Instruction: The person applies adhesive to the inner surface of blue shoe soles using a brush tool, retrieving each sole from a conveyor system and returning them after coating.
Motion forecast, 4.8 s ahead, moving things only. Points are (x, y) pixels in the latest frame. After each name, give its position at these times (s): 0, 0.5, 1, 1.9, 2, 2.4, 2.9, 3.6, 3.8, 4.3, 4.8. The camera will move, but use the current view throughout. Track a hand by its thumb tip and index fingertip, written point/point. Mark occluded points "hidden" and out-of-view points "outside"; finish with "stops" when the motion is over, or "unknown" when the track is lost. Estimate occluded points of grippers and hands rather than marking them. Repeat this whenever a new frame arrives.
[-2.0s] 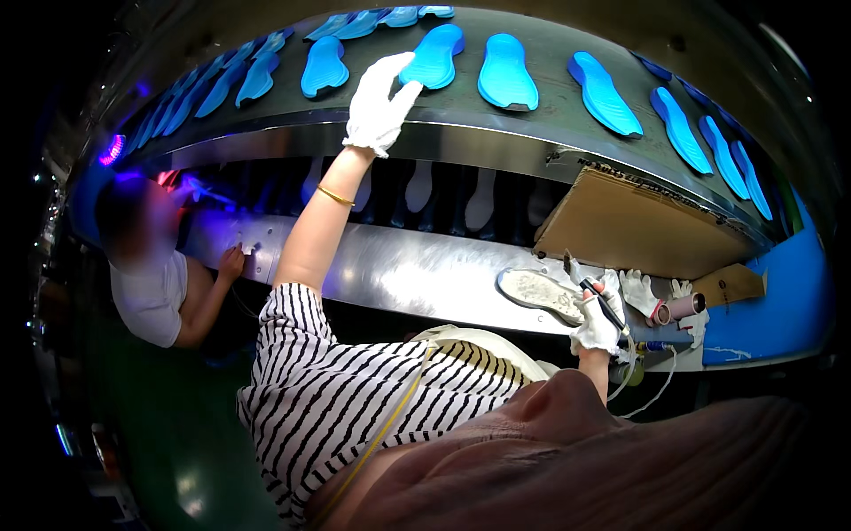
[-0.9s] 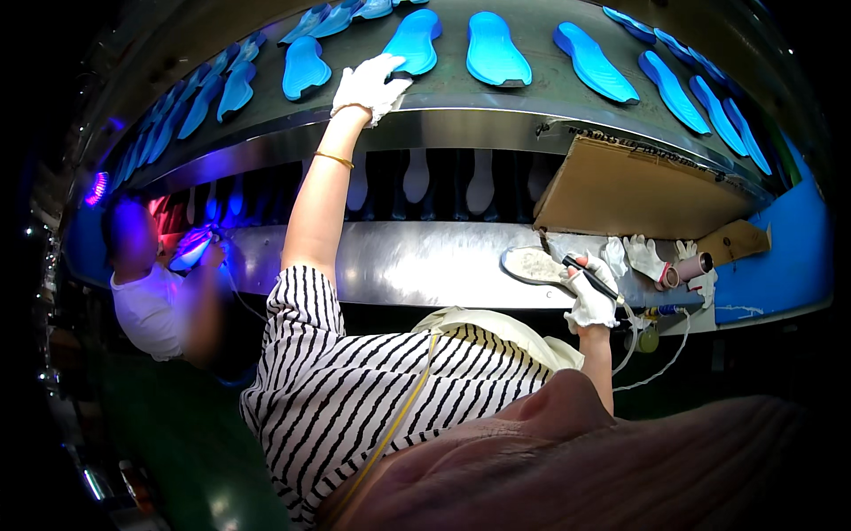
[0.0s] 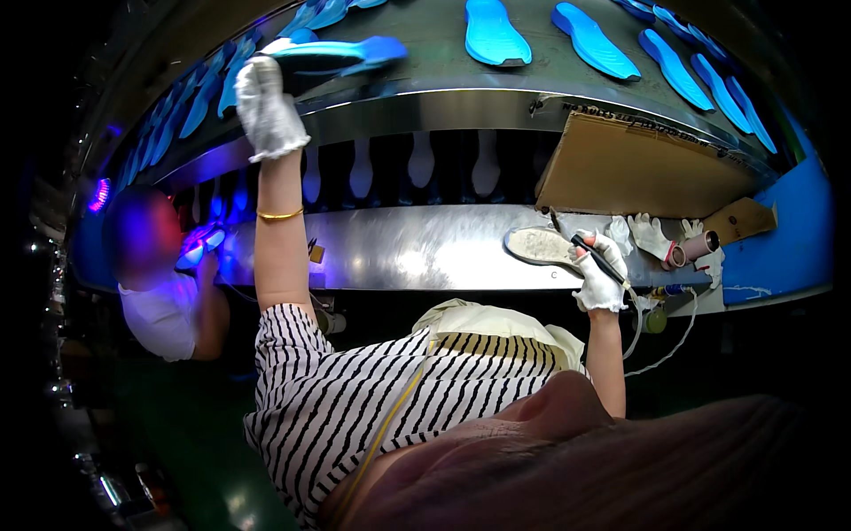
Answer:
blue shoe sole: (332, 56) (449, 251) (503, 243) (489, 250) (495, 248) (482, 205) (443, 177) (519, 188) (521, 195) (506, 203) (465, 146)
black-handled glue brush with hose: (596, 258) (585, 243) (555, 190) (537, 256) (550, 260) (535, 261) (530, 267) (532, 263) (537, 255) (534, 255) (573, 237)
left hand: (260, 65)/(273, 50) (390, 172)/(465, 173) (457, 182)/(513, 177) (447, 186)/(507, 203) (462, 213)/(508, 222) (430, 190)/(515, 194) (377, 183)/(477, 143) (501, 174)/(521, 169) (520, 165)/(530, 178) (522, 164)/(524, 176) (399, 114)/(467, 112)
right hand: (577, 250)/(584, 241) (563, 239)/(572, 223) (536, 188)/(546, 170) (518, 263)/(521, 250) (530, 259)/(536, 248) (514, 263)/(518, 255) (511, 273)/(515, 263) (515, 273)/(513, 264) (522, 265)/(520, 255) (520, 267)/(518, 257) (552, 244)/(553, 231)

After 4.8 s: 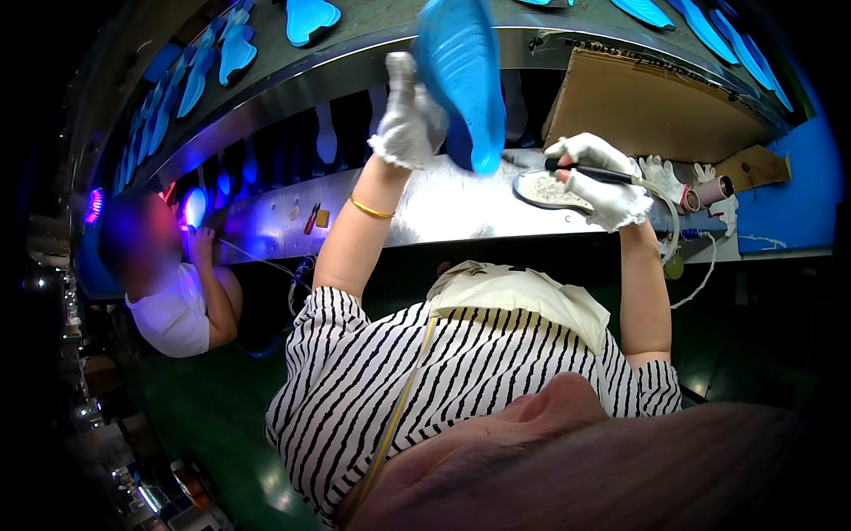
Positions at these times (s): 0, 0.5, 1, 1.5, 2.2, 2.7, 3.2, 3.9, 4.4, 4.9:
blue shoe sole: (464, 82) (518, 187) (526, 180) (508, 158) (531, 135) (508, 99) (509, 96) (547, 151) (542, 187) (558, 150)
black-handled glue brush with hose: (585, 170) (587, 167) (552, 190) (547, 211) (562, 190) (532, 201) (542, 198) (531, 204) (569, 197) (565, 200)
left hand: (392, 55)/(464, 49) (486, 153)/(529, 154) (468, 131)/(524, 135) (437, 116)/(504, 116) (447, 122)/(527, 119) (425, 109)/(500, 89) (424, 90)/(504, 80) (494, 100)/(518, 120) (522, 125)/(531, 149) (486, 99)/(545, 124)
right hand: (564, 178)/(564, 165) (568, 162)/(576, 148) (537, 187)/(541, 171) (530, 212)/(533, 199) (546, 191)/(550, 182) (517, 206)/(519, 197) (524, 205)/(526, 196) (521, 217)/(518, 208) (546, 212)/(545, 203) (547, 202)/(548, 190)

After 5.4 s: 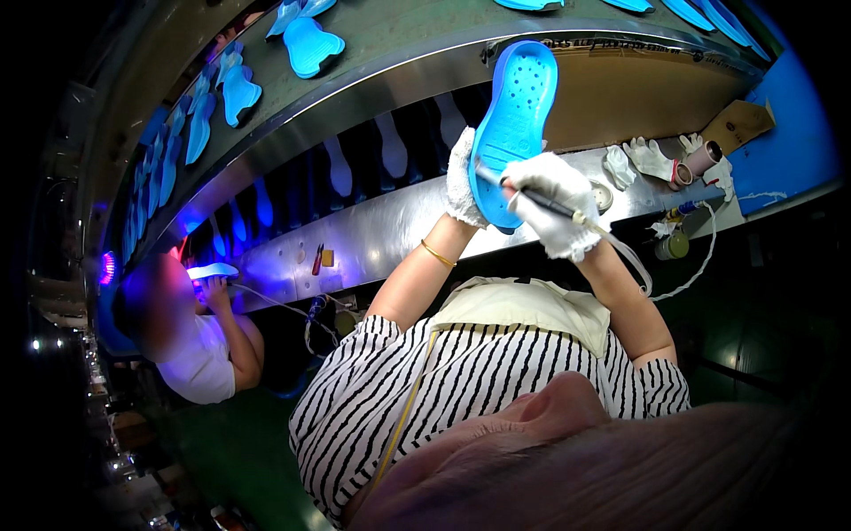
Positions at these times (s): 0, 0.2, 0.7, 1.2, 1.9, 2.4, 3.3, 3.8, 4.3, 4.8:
blue shoe sole: (512, 133) (508, 138) (503, 150) (454, 93) (386, 11) (412, 3) (412, 3) (412, 3) (412, 3) hidden
blue shoe sole: (310, 46) (310, 46) (310, 46) (310, 46) (310, 46) (310, 46) (430, 228) (484, 210) (475, 209) (479, 218)
black-handled glue brush with hose: (535, 196) (556, 183) (570, 147) (585, 166) (576, 162) (585, 152) (579, 156) (522, 140) (516, 205) (540, 234)
left hand: (467, 127)/(525, 124) (458, 130)/(523, 131) (463, 145)/(513, 146) (399, 88)/(465, 76) (389, 35)/(395, 38) (395, 35)/(383, 19) (372, 130)/(412, 136) (420, 161)/(477, 142) (404, 158)/(483, 141) (442, 201)/(497, 193)
right hand: (517, 196)/(517, 188) (534, 188)/(531, 174) (555, 152)/(556, 139) (573, 167)/(568, 161) (555, 163)/(558, 151) (574, 154)/(578, 143) (562, 160)/(565, 139) (497, 145)/(501, 129) (501, 218)/(499, 199) (520, 239)/(523, 228)

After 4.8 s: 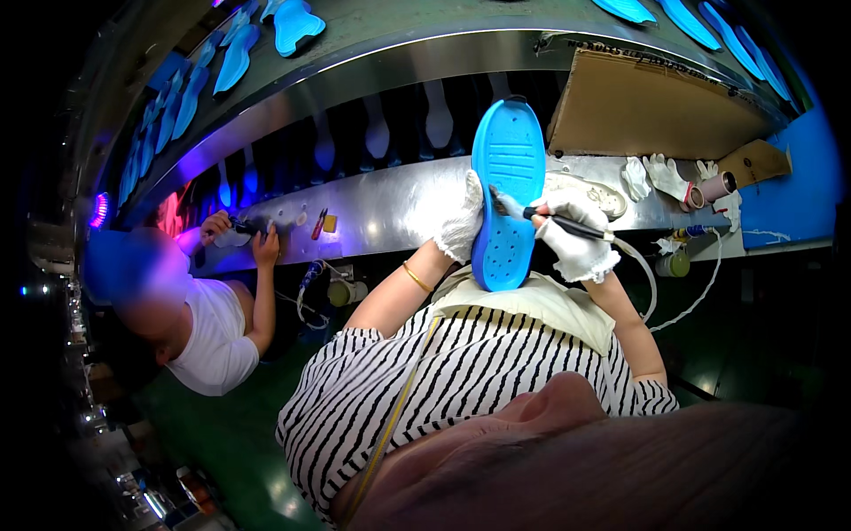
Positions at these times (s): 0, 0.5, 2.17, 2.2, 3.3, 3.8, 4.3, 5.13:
blue shoe sole: (507, 194) (465, 139) (519, 144) (518, 142) (523, 179) (501, 158) (511, 129) (483, 86)
black-handled glue brush with hose: (557, 220) (546, 217) (567, 172) (565, 173) (570, 178) (545, 203) (578, 175) (547, 208)
left hand: (469, 170)/(518, 174) (402, 140)/(503, 116) (533, 103)/(540, 118) (533, 103)/(538, 117) (481, 137)/(537, 142) (455, 120)/(519, 125) (445, 126)/(532, 121) (423, 98)/(502, 78)
right hand: (538, 221)/(543, 212) (528, 226)/(535, 212) (553, 189)/(552, 180) (553, 185)/(552, 177) (550, 177)/(556, 155) (533, 205)/(533, 183) (559, 177)/(561, 162) (531, 210)/(532, 197)

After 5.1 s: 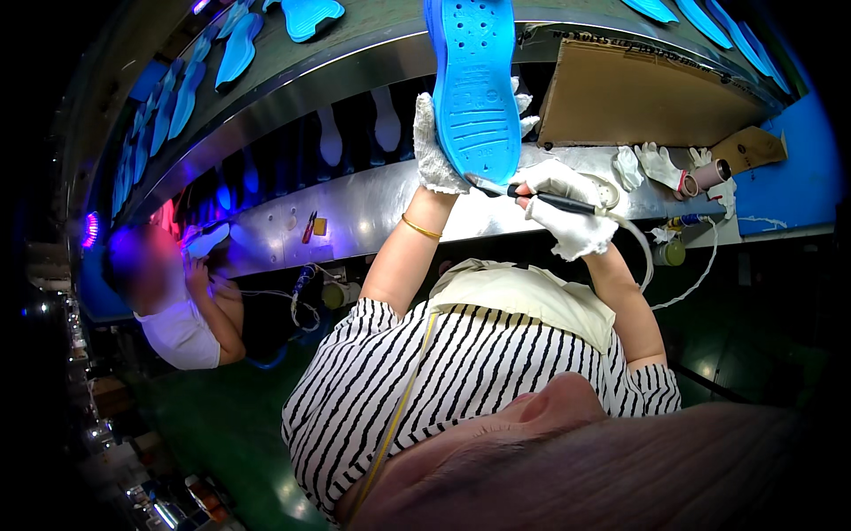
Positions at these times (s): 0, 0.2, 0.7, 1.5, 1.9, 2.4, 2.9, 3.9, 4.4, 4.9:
blue shoe sole: (475, 80) (480, 84) (504, 86) (549, 143) (540, 109) (519, 121) (518, 131) (498, 141) (515, 151) (495, 142)
black-handled glue brush with hose: (543, 198) (557, 179) (557, 201) (579, 180) (548, 205) (535, 206) (569, 170) (568, 210) (591, 141) (561, 197)
left hand: (416, 94)/(493, 71) (418, 88)/(501, 70) (439, 76)/(521, 80) (529, 98)/(542, 123) (488, 82)/(535, 99) (474, 105)/(538, 112) (468, 115)/(526, 122) (454, 133)/(494, 130) (454, 127)/(506, 136) (475, 117)/(501, 120)
right hand: (527, 201)/(528, 188) (538, 186)/(539, 174) (542, 211)/(543, 199) (557, 198)/(556, 183) (525, 211)/(525, 199) (512, 196)/(513, 187) (544, 173)/(545, 157) (556, 210)/(553, 205) (574, 142)/(580, 131) (546, 204)/(547, 190)

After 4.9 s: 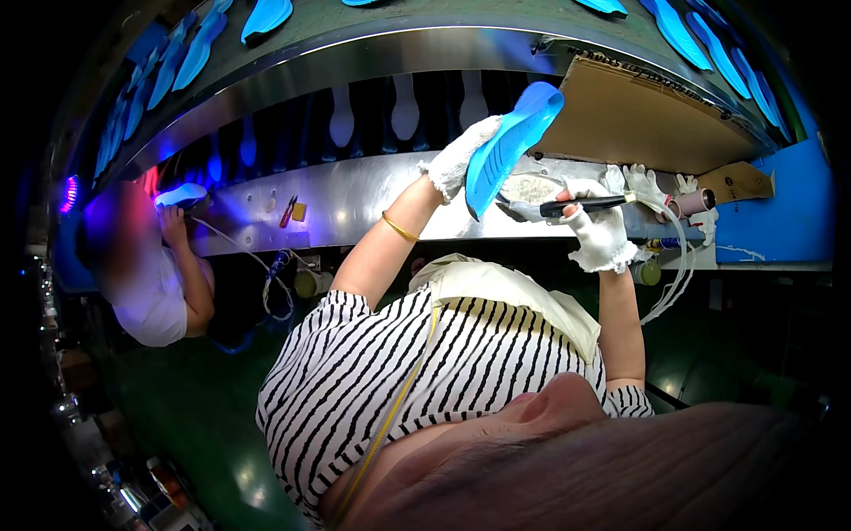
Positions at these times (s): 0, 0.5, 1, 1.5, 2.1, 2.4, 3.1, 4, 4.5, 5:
blue shoe sole: (513, 146) (524, 154) outside outside outside outside outside outside outside hidden
blue shoe sole: outside outside outside outside (371, 121) (457, 199) (501, 197) (492, 180) (439, 127) (501, 141)
black-handled glue brush with hose: (573, 204) (574, 199) (619, 198) (594, 199) (595, 182) (593, 193) (559, 176) (539, 227) (534, 225) (531, 227)
left hand: (499, 119)/(521, 126) (513, 124)/(532, 131) outside (412, 0)/outside (266, 17)/(314, 47) (404, 115)/(480, 120) (446, 129)/(505, 125) (446, 148)/(513, 161) (369, 129)/(483, 96) (427, 133)/(522, 110)
right hand: (560, 209)/(560, 197) (558, 197)/(560, 190) (631, 193)/(621, 185) (575, 196)/(587, 183) (576, 174)/(585, 165) (576, 184)/(584, 177) (535, 176)/(546, 159) (518, 229)/(524, 220) (514, 224)/(521, 216) (515, 237)/(515, 225)

